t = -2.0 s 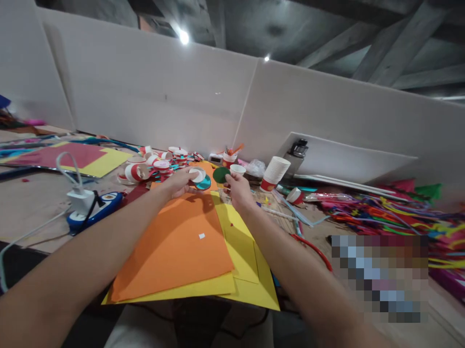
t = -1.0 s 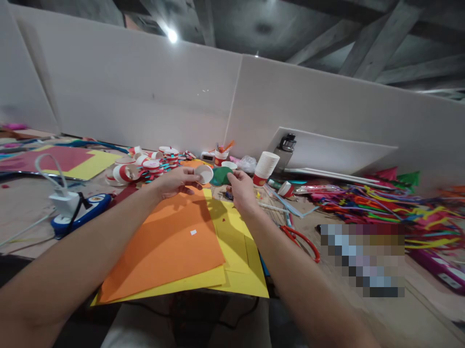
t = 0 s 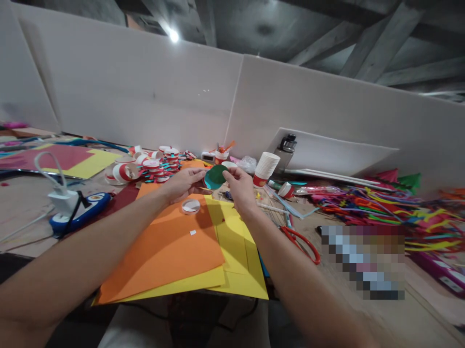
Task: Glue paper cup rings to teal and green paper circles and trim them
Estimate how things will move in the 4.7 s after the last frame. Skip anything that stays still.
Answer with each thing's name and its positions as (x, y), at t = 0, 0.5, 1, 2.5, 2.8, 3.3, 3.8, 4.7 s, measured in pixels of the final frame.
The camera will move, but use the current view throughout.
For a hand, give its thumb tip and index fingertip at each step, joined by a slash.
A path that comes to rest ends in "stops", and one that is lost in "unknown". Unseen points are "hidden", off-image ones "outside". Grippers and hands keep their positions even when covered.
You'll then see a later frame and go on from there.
green paper circle: (217, 176) (213, 175) (212, 174) (213, 174) (212, 174) (213, 176) (214, 180) (208, 181)
right hand: (223, 171)/(222, 171) (218, 174)/(220, 173) (218, 173)/(218, 174) (221, 172)/(223, 171) (221, 172)/(223, 171) (220, 175)/(223, 172) (218, 175)/(219, 174) (214, 181)/(209, 180)

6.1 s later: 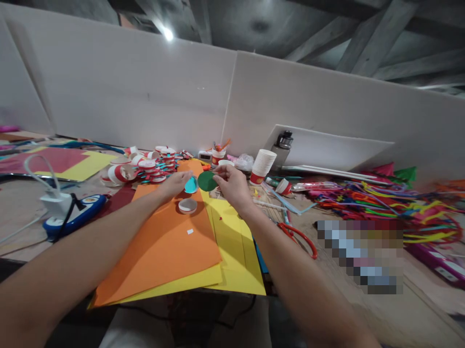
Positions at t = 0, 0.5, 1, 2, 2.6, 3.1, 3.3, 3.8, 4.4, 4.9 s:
green paper circle: (207, 182) (207, 182) (205, 181) (193, 174) (197, 174) (197, 174) (200, 177) (202, 179) stops
scissors with red and yellow handles: (283, 228) (283, 228) (283, 228) (281, 229) (278, 218) (221, 195) stops
right hand: (215, 176)/(214, 172) (214, 177)/(214, 173) (220, 166)/(215, 168) (285, 232)/(278, 221) (270, 224)/(262, 224) (214, 202)/(218, 182) (214, 202)/(219, 184) (212, 203)/(218, 186) stops

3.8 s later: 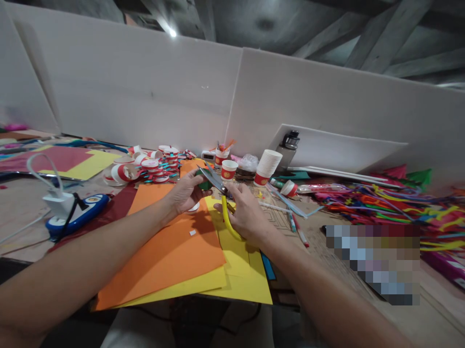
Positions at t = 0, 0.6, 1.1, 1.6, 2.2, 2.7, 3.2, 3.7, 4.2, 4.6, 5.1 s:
left hand: (210, 177)/(208, 173) (209, 178)/(208, 174) (208, 176)/(208, 173) (214, 176)/(214, 175) (214, 180)/(214, 176) (213, 179)/(214, 175) (215, 180)/(215, 177) (214, 180)/(216, 177) (214, 179)/(214, 177) (216, 182)/(216, 181) (213, 182)/(214, 178)

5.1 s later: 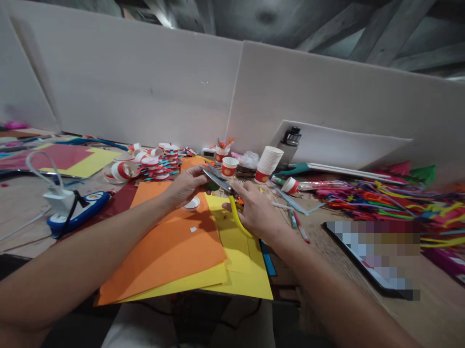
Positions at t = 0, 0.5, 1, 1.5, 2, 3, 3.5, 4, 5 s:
green paper circle: (211, 183) (211, 183) (211, 182) (211, 182) (211, 185) (211, 184) (208, 184) (207, 186) (221, 192)
scissors with red and yellow handles: (234, 198) (234, 198) (234, 198) (234, 197) (234, 198) (234, 198) (233, 198) (234, 199) (243, 188)
left hand: (213, 179)/(214, 175) (214, 179)/(214, 177) (212, 177)/(214, 176) (212, 177)/(214, 177) (210, 182)/(214, 181) (211, 179)/(213, 179) (210, 181)/(213, 181) (210, 181)/(213, 181) (221, 186)/(226, 185)
right hand: (225, 203)/(229, 185) (224, 205)/(229, 186) (225, 205)/(230, 185) (228, 203)/(231, 184) (226, 206)/(230, 185) (227, 205)/(231, 187) (226, 205)/(230, 188) (229, 202)/(230, 191) (227, 188)/(230, 184)

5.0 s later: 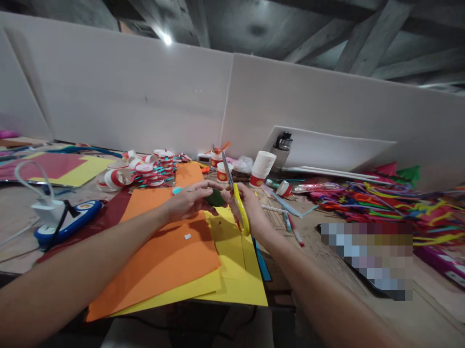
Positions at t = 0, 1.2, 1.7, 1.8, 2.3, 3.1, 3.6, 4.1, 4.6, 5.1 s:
green paper circle: (215, 197) (208, 190) (212, 199) (212, 199) (225, 192) (207, 191) (215, 188) stops
teal paper circle: (177, 191) (177, 191) (177, 191) (177, 191) (177, 191) hidden hidden hidden hidden (210, 189)
red and white paper cup ring: (185, 210) (185, 210) (185, 210) (185, 210) (185, 210) (185, 210) (185, 210) (185, 210) (185, 210) (209, 191)
scissors with red and yellow handles: (235, 193) (231, 239) stops
left hand: (214, 192)/(219, 191) (201, 184)/(218, 183) (205, 201)/(222, 191) (204, 200)/(222, 191) (196, 178)/(198, 185) (200, 184)/(199, 181) (212, 185)/(210, 183) (214, 190)/(216, 184) (214, 192)/(211, 187) (209, 181)/(218, 185)
right hand: (221, 194)/(223, 189) (228, 205)/(224, 195) (220, 211)/(215, 189) (220, 212)/(215, 189) (231, 194)/(228, 194) (214, 191)/(216, 190) (221, 189)/(222, 187) (222, 189)/(226, 180) (216, 193)/(218, 185) (220, 196)/(216, 179)

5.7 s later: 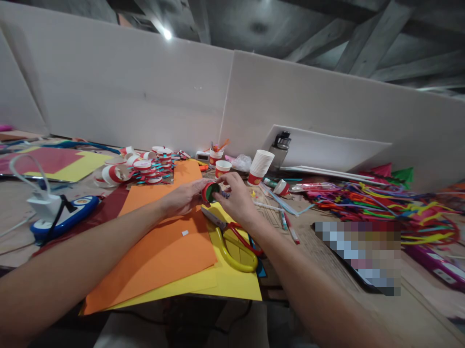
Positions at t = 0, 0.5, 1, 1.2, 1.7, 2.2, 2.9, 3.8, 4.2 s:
green paper circle: (213, 192) (212, 191) (212, 191) (211, 193) (212, 193) (212, 190) (213, 193) (215, 210) (215, 209)
teal paper circle: hidden hidden hidden hidden hidden (210, 186) (211, 186) (186, 190) (186, 191)
red and white paper cup ring: (208, 192) (207, 191) (207, 191) (207, 193) (208, 193) (207, 190) (205, 192) (182, 207) (182, 207)
left hand: (210, 181)/(217, 185) (207, 181)/(217, 184) (207, 180)/(217, 185) (208, 181)/(218, 185) (208, 181)/(217, 188) (206, 176)/(216, 186) (207, 179)/(215, 185) (191, 181)/(190, 182) (192, 178)/(191, 179)
right hand: (217, 194)/(216, 184) (218, 192)/(214, 183) (218, 193)/(216, 184) (218, 192)/(217, 185) (219, 191)/(217, 185) (219, 188)/(215, 183) (219, 190)/(221, 185) (215, 205)/(216, 200) (216, 202)/(218, 197)

